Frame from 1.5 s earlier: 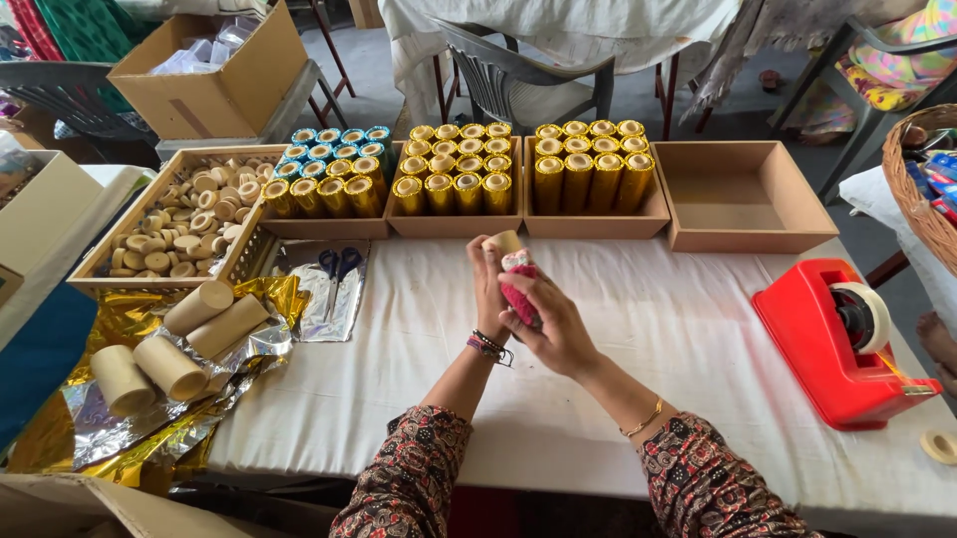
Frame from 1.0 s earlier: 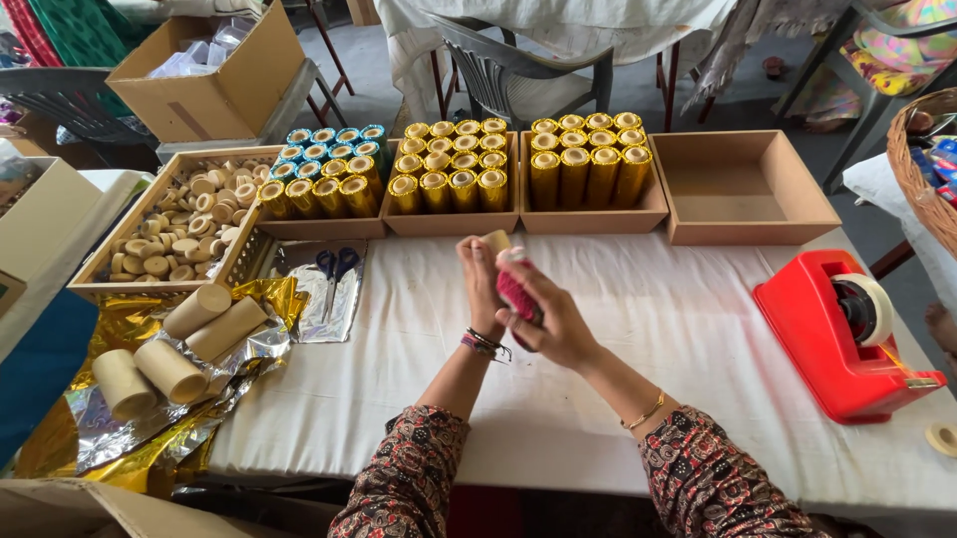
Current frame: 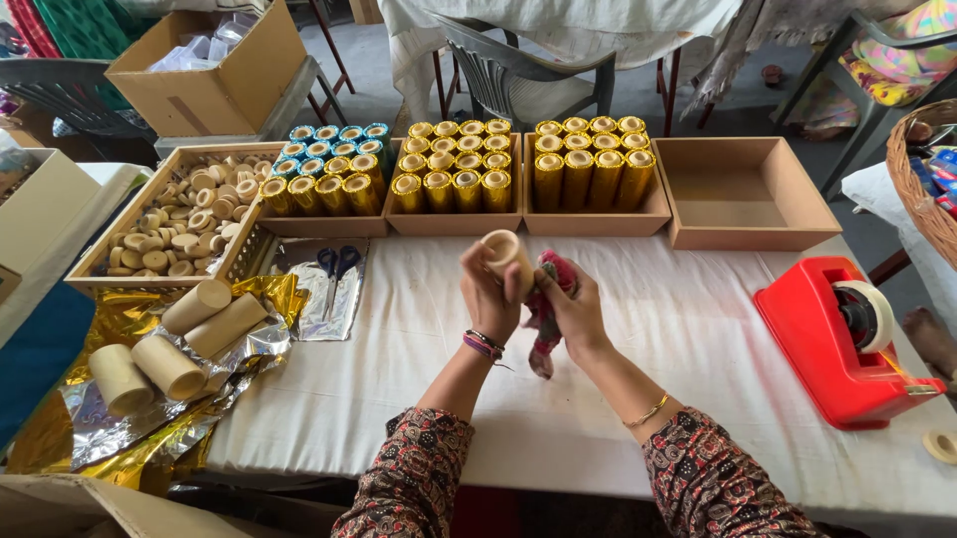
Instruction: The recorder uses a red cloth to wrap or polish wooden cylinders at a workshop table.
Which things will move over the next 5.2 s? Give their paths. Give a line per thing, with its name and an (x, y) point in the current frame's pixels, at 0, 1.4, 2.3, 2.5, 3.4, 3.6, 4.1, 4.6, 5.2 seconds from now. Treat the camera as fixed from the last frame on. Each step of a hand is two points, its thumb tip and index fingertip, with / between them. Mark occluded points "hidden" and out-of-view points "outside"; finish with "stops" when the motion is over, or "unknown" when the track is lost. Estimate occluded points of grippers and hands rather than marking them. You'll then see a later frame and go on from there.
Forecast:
plain tan cylinder: (508, 260) (532, 253) (536, 258) (536, 255) (529, 254) (530, 261) (522, 282) (513, 282) (510, 280)
red patterned cloth: (547, 303) (578, 277) (576, 278) (588, 269) (587, 269) (575, 268) (550, 289) (537, 298) (539, 295)
left hand: (523, 268)/(492, 253) (533, 254)/(521, 248) (540, 260)/(530, 252) (534, 253)/(525, 251) (521, 249)/(510, 250) (529, 254)/(520, 254) (512, 249)/(511, 263) (500, 248)/(504, 268) (493, 243)/(507, 264)
right hand: (539, 272)/(534, 269) (559, 262)/(571, 243) (566, 258)/(576, 233) (563, 260)/(582, 239) (559, 265)/(576, 244) (552, 268)/(569, 235) (530, 325)/(522, 254) (519, 336)/(513, 256) (523, 332)/(517, 251)

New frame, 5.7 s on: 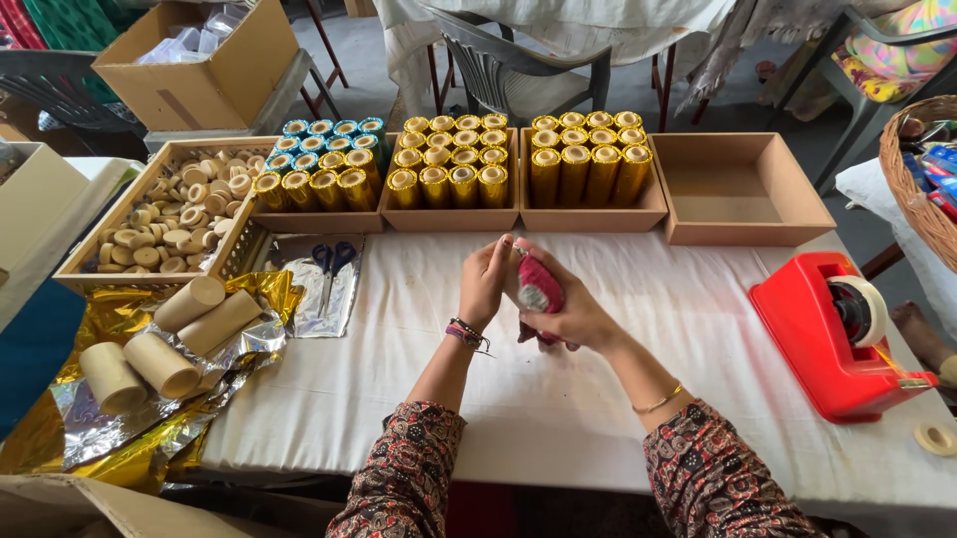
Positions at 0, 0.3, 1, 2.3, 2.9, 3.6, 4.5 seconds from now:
plain tan cylinder: (513, 275) (511, 276) hidden hidden (591, 274) (528, 245) (516, 242)
red patterned cloth: (538, 290) (535, 291) (528, 296) (541, 287) (627, 259) (623, 269) (682, 309)
left hand: (503, 238)/(519, 255) (506, 236)/(510, 264) (510, 237)/(523, 252) (499, 245)/(523, 239) (600, 300)/(584, 259) (530, 254)/(518, 236) (518, 249)/(505, 231)
right hand: (523, 324)/(519, 247) (526, 322)/(522, 247) (522, 314)/(519, 249) (520, 295)/(541, 238) (669, 218)/(635, 212) (686, 236)/(690, 212) (705, 248)/(714, 238)

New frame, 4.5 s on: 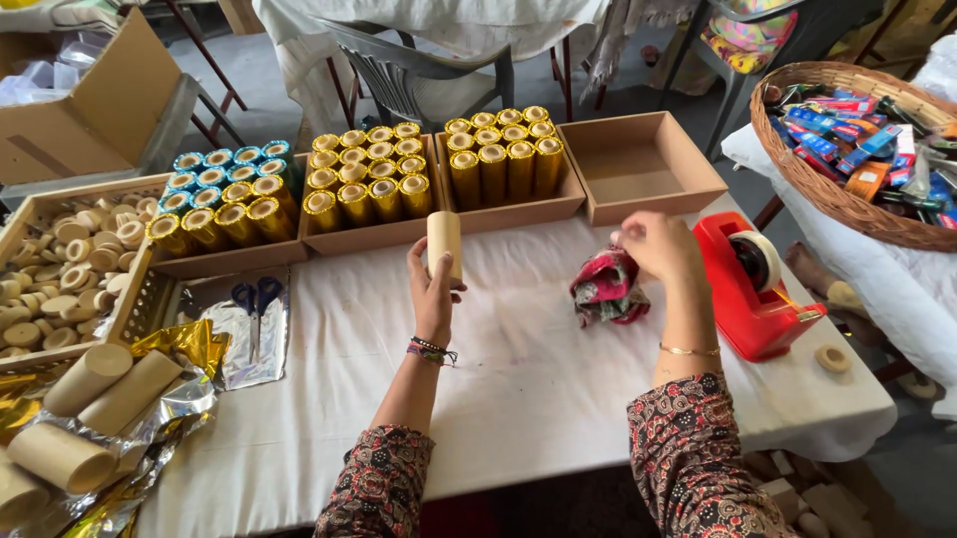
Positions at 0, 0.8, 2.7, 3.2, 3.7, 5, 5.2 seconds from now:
plain tan cylinder: (444, 248) (447, 250) (488, 294) (478, 293) (492, 294) (457, 269) (474, 276)
red patterned cloth: (609, 287) (580, 262) (491, 267) (485, 268) (502, 269) (473, 268) (488, 257)
left hand: (447, 255)/(432, 239) (450, 256)/(433, 241) outside unknown
right hand: (619, 228)/(625, 217) (565, 271)/(592, 225) (488, 291)/(486, 257) (486, 289)/(487, 256) (503, 280)/(497, 254) (485, 287)/(475, 259) (487, 272)/(485, 249)

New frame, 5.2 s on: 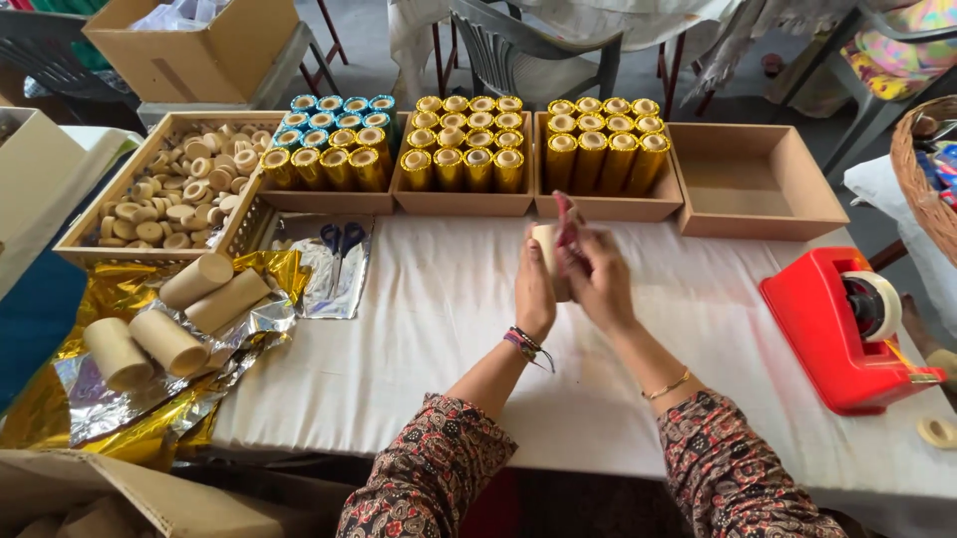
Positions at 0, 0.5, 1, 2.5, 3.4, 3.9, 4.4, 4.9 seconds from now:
plain tan cylinder: (547, 254) (559, 248) (566, 234) (574, 270) (538, 250) (553, 241) (597, 248) (589, 244)
red patterned cloth: (567, 236) (573, 233) (591, 242) (574, 221) (577, 254) (592, 254) (624, 267) (615, 263)
left hand: (528, 242)/(540, 223) (566, 250)/(535, 212) (587, 253)/(578, 202) (557, 248)/(555, 219) (501, 227)/(520, 233) (522, 229)/(526, 236) (585, 270)/(578, 238) (586, 262)/(569, 230)
right hand: (563, 251)/(566, 228) (584, 237)/(558, 247) (591, 244)/(565, 238) (572, 244)/(579, 209) (550, 262)/(576, 254) (573, 244)/(582, 247) (622, 224)/(614, 235) (616, 221)/(611, 227)

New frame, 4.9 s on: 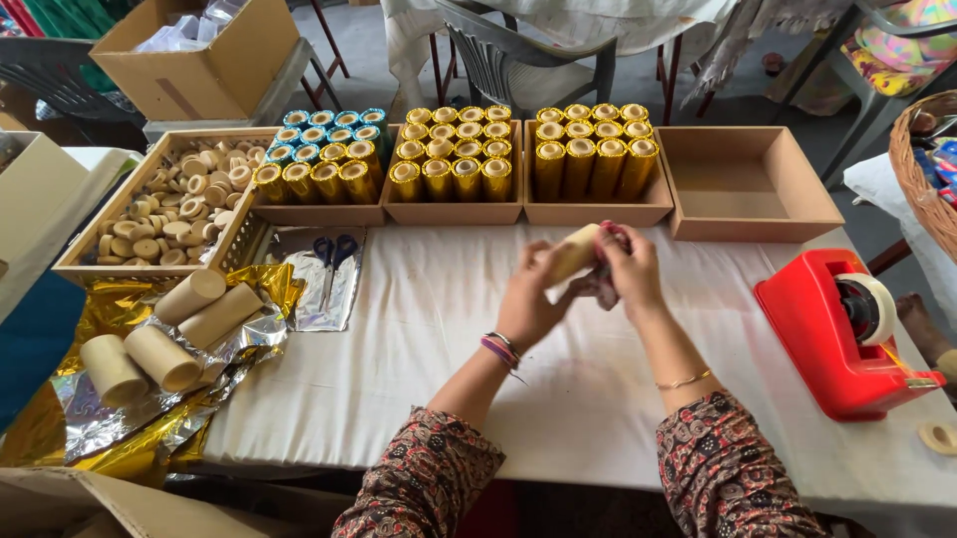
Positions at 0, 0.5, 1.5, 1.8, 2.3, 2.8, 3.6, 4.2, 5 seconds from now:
plain tan cylinder: (574, 253) (524, 259) (540, 258) (549, 254) (530, 256) (575, 274) (571, 273) (563, 286) (562, 289)
red patterned cloth: (603, 271) (555, 279) (571, 276) (583, 279) (559, 278) (601, 265) (596, 279) (586, 270) (594, 279)
left hand: (572, 270)/(554, 240) (493, 240)/(493, 241) (500, 246)/(508, 247) (553, 267)/(534, 241) (496, 234)/(502, 240) (581, 282)/(579, 262) (590, 314)/(561, 236) (588, 314)/(553, 235) (584, 304)/(572, 247)
right hand: (602, 228)/(598, 234) (535, 269)/(550, 260) (562, 254)/(564, 254) (575, 247)/(580, 249) (544, 264)/(562, 255) (583, 247)/(592, 248) (572, 258)/(576, 252) (561, 263)/(573, 257) (573, 263)/(571, 261)

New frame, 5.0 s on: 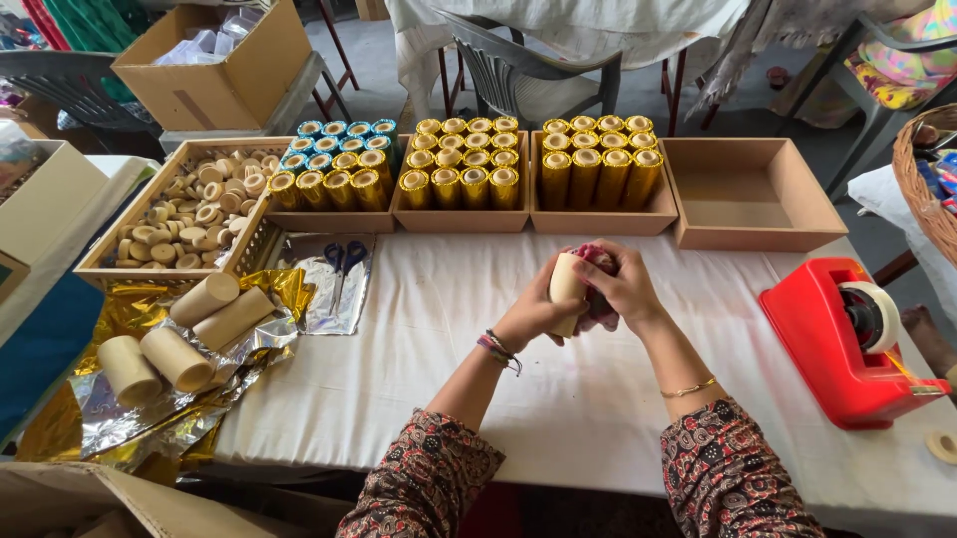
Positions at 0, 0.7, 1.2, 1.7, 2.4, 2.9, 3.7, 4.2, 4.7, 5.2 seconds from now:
plain tan cylinder: (567, 291) (574, 289) (579, 281) (571, 281) (558, 293) (543, 265) (501, 254) (511, 256) (517, 264) (520, 265)
red patterned cloth: (598, 281) (594, 274) (608, 273) (602, 273) (577, 281) (569, 310) (536, 276) (527, 296) (533, 297) (537, 294)
left hand: (589, 306)/(576, 250) (582, 315)/(566, 253) (590, 296)/(578, 256) (588, 300)/(579, 249) (582, 313)/(552, 237) (572, 273)/(540, 234) (500, 244)/(496, 237) (493, 245)/(503, 249) (500, 249)/(510, 253) (505, 245)/(511, 246)
right hand: (577, 265)/(576, 264) (569, 264)/(588, 260) (583, 255)/(594, 252) (578, 261)/(586, 253) (552, 275)/(571, 266) (576, 260)/(550, 264) (524, 316)/(525, 264) (529, 330)/(521, 262) (525, 329)/(528, 253) (524, 331)/(528, 257)

